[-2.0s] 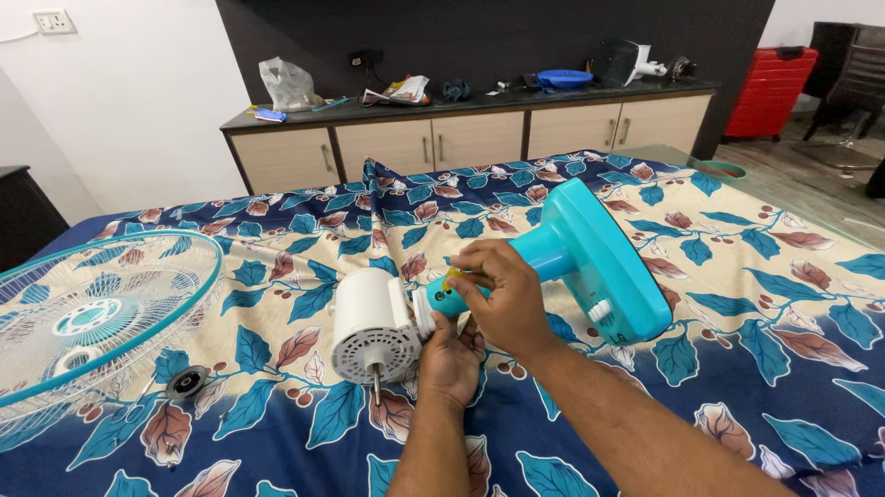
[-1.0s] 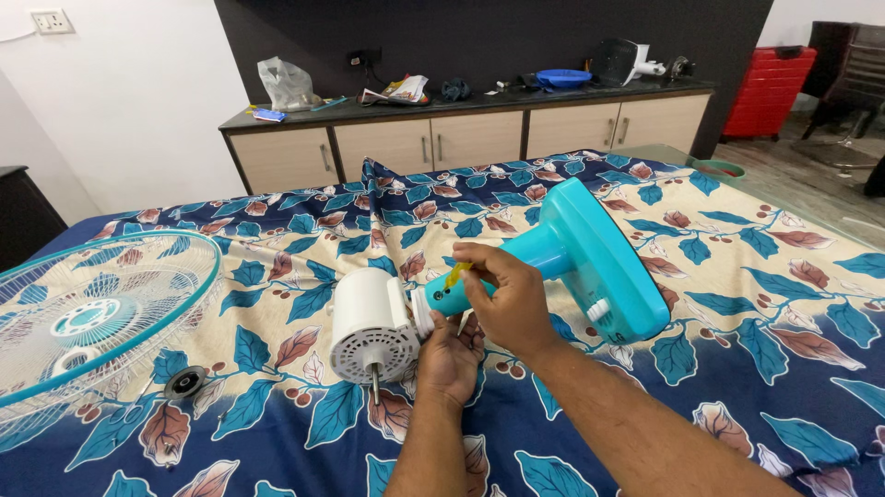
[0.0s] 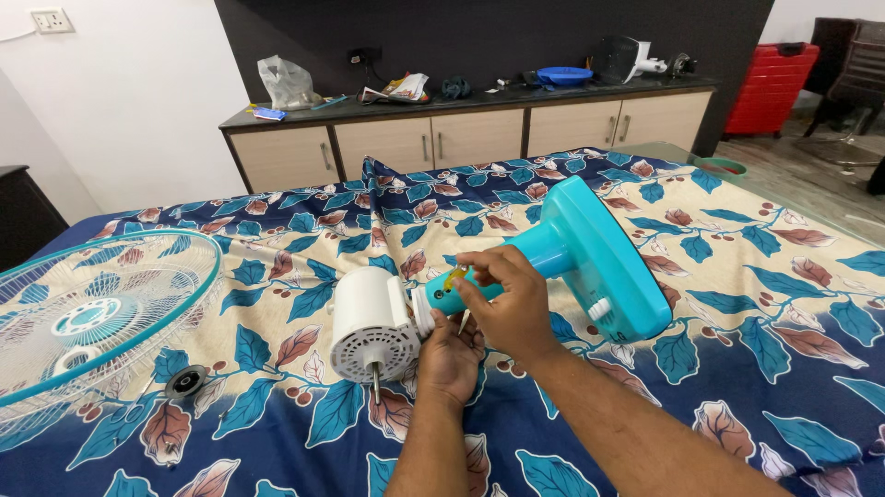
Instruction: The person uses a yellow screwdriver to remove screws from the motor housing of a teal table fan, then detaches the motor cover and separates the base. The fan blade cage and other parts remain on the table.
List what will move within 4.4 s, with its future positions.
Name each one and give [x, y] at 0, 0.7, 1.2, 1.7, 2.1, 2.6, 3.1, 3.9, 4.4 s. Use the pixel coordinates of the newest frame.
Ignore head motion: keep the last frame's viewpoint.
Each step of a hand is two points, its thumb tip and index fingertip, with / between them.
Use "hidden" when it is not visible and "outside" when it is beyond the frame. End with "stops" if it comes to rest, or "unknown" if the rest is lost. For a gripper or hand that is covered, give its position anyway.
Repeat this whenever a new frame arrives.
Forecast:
yellow screwdriver: [455, 277] [458, 392] [467, 456] [467, 456] [503, 428] [506, 317] [458, 268] [455, 267] [442, 260]
left hand: [433, 310]/[460, 300] [430, 313]/[469, 305] [435, 319]/[451, 304] [423, 310]/[445, 299] [420, 308]/[440, 300] [424, 306]/[446, 298] stops
right hand: [458, 283]/[460, 260] [456, 327]/[443, 309] [440, 366]/[430, 346] [447, 352]/[434, 341] [503, 447]/[502, 402] [503, 314]/[503, 300] [456, 270]/[471, 242] [454, 268]/[471, 247] [444, 267]/[447, 240]

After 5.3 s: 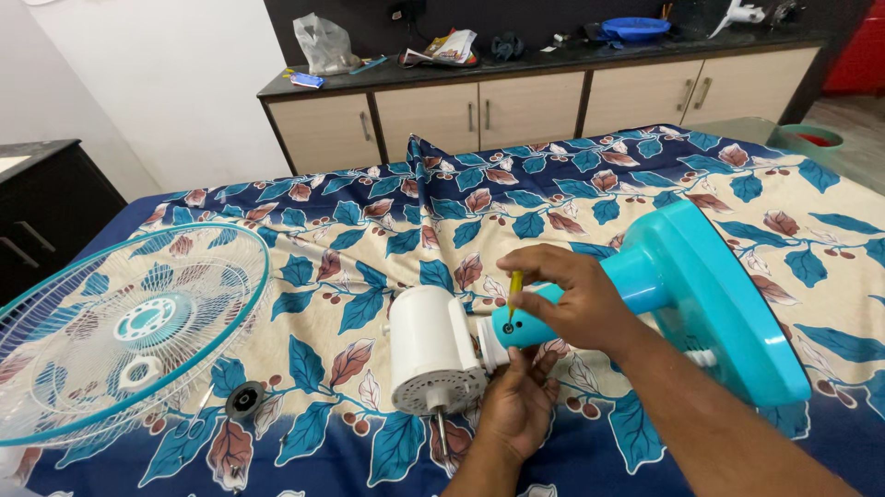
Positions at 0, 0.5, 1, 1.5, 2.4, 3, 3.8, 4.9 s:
yellow screwdriver: [514, 291] [517, 298] [511, 295] [511, 300] [486, 328] [485, 345] [465, 343] [476, 342]
left hand: [510, 346]/[532, 333] [526, 338]/[530, 332] [524, 334]/[527, 324] [535, 337]/[536, 328] [491, 325]/[488, 309] [473, 332]/[466, 315] [445, 336]/[446, 305] [461, 338]/[460, 323]
right hand: [514, 298]/[505, 266] [511, 302]/[515, 278] [510, 296]/[507, 272] [517, 304]/[503, 280] [560, 337]/[578, 339] [529, 343]/[512, 334] [524, 340]/[511, 332] [529, 347]/[516, 346]

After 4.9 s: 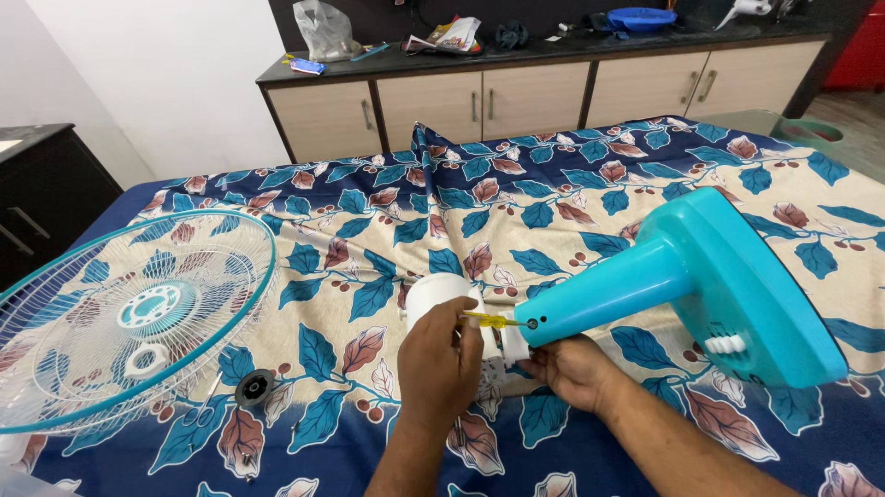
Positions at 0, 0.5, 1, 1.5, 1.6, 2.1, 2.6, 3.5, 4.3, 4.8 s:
yellow screwdriver: [489, 320] [520, 335] [564, 295] [543, 299] [535, 298] [525, 287] [528, 287] [581, 283] hidden hidden
left hand: [473, 318]/[471, 304] [546, 346]/[520, 323] [562, 373]/[565, 379] [551, 353]/[542, 328] [546, 351]/[540, 329] [536, 326]/[538, 318] [537, 328]/[537, 320] [554, 340]/[541, 320] [514, 329]/[556, 327] [518, 330]/[554, 322]
right hand: [534, 330]/[521, 329] [550, 366]/[575, 320] [554, 310]/[582, 271] [534, 316]/[549, 280] [531, 315]/[533, 279] [527, 294]/[517, 267] [528, 291]/[523, 267] [599, 264]/[589, 249] [527, 326]/[526, 316] [530, 329]/[521, 314]

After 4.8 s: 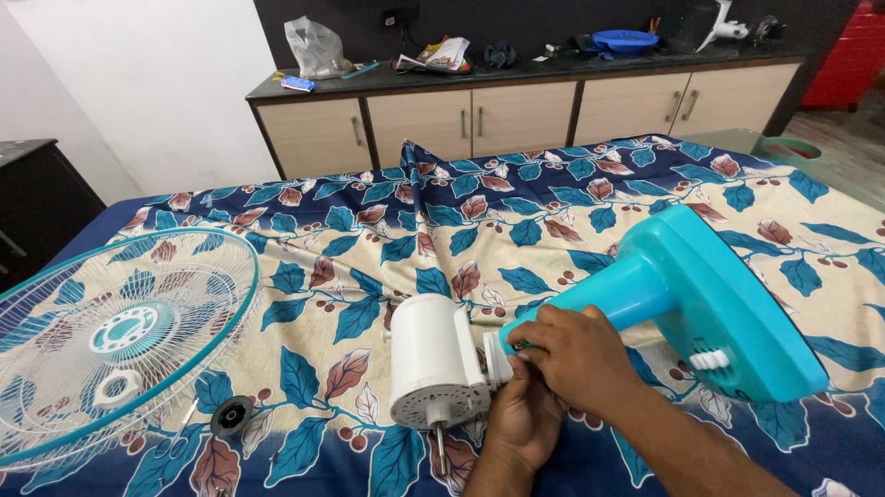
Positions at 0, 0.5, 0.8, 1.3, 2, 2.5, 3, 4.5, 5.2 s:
yellow screwdriver: hidden hidden [584, 392] hidden hidden hidden hidden [553, 363] [557, 371]
teal fan base: [680, 291] [680, 291] [680, 291] [680, 291] [680, 291] [686, 279] [667, 278] stops
white fan motor housing: [436, 359] [436, 359] [436, 359] [436, 359] [435, 358] [437, 287] [440, 302] stops
small white knob: hidden hidden hidden hidden hidden [514, 327] [514, 327] [537, 355] [541, 360]
left hand: [510, 356]/[547, 347] [513, 350]/[548, 343] [540, 382]/[568, 394] [493, 439]/[493, 450] [451, 412]/[451, 434] [449, 333]/[457, 353] [454, 339]/[450, 370] [508, 389]/[492, 367] [506, 390]/[494, 387]
right hand: [522, 355]/[513, 340] [540, 325]/[543, 316] [553, 407]/[554, 398] [550, 402]/[549, 384] [529, 357]/[549, 370] [533, 362]/[531, 339] [536, 364]/[540, 342] [540, 369]/[537, 342] [540, 375]/[540, 347]

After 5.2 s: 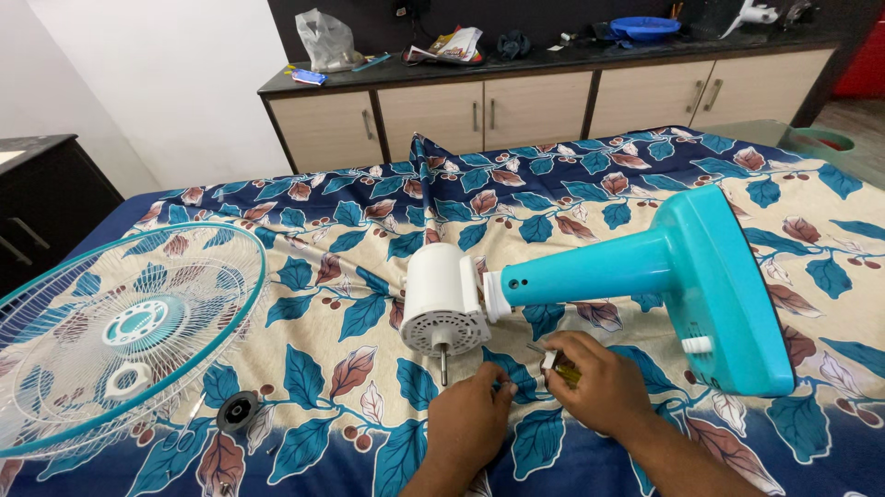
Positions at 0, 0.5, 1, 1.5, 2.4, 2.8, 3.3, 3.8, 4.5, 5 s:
yellow screwdriver: [566, 370] [554, 413] outside hidden hidden hidden hidden hidden [581, 335] [588, 328]
teal fan base: [679, 275] [679, 275] [679, 275] [679, 275] [679, 275] [679, 275] [679, 275] [679, 275] [689, 272] [714, 276]
small white knob: [549, 359] [546, 381] [410, 490] [315, 424] [295, 418] stops
small metal nut: [498, 387] [499, 424] hidden hidden hidden hidden hidden hidden hidden hidden
left hand: [512, 389]/[500, 386] [514, 429]/[504, 423] [341, 454]/[333, 443] [251, 445]/[251, 436] [226, 462]/[233, 423] [222, 462]/[230, 422] [223, 448]/[216, 438] [378, 396]/[371, 386] [453, 356]/[457, 374] [452, 353]/[453, 374]
right hand: [548, 374]/[548, 345] [550, 397]/[547, 370] outside/[405, 493] [309, 444]/[306, 412] [309, 444]/[294, 426] [309, 445]/[316, 435] outside [512, 389]/[517, 378] [584, 276]/[582, 287] [623, 262]/[613, 276]

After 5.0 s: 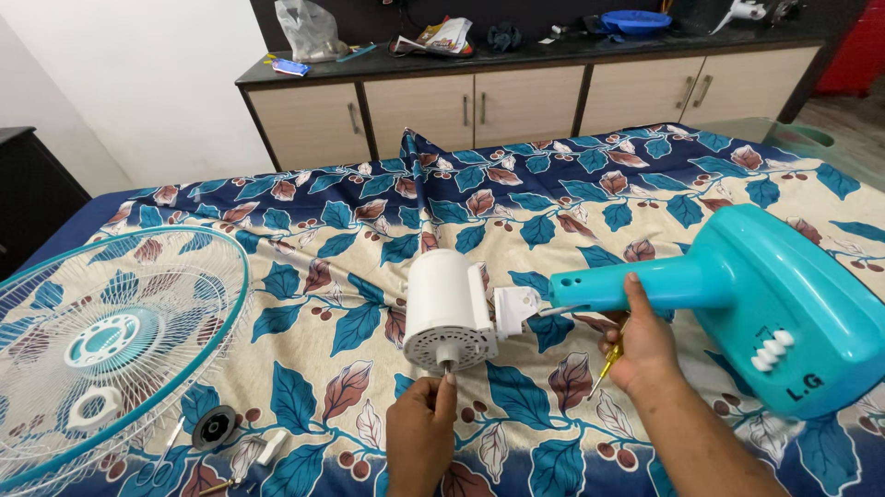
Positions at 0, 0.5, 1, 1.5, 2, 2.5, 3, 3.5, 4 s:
yellow screwdriver: [608, 363] [606, 376] [558, 423] [586, 342] [564, 445] stops
white fan motor housing: [448, 309] [461, 312] [465, 312] [466, 313] [464, 310] [465, 306] [460, 310] [457, 312] [449, 304]
left hand: [450, 376]/[450, 398] [460, 382]/[458, 399] [485, 403]/[448, 419] [476, 399]/[474, 416] [431, 378]/[416, 378] [442, 346]/[422, 330] [446, 357]/[429, 347] [446, 359]/[426, 350] [451, 358]/[427, 341]
right hand: [632, 275]/[620, 289] [603, 296]/[601, 306] [570, 340]/[574, 357] [549, 328]/[557, 327] [518, 356]/[534, 340] [494, 351]/[515, 332] [491, 355]/[513, 341] [491, 355]/[514, 336] [465, 355]/[470, 321]

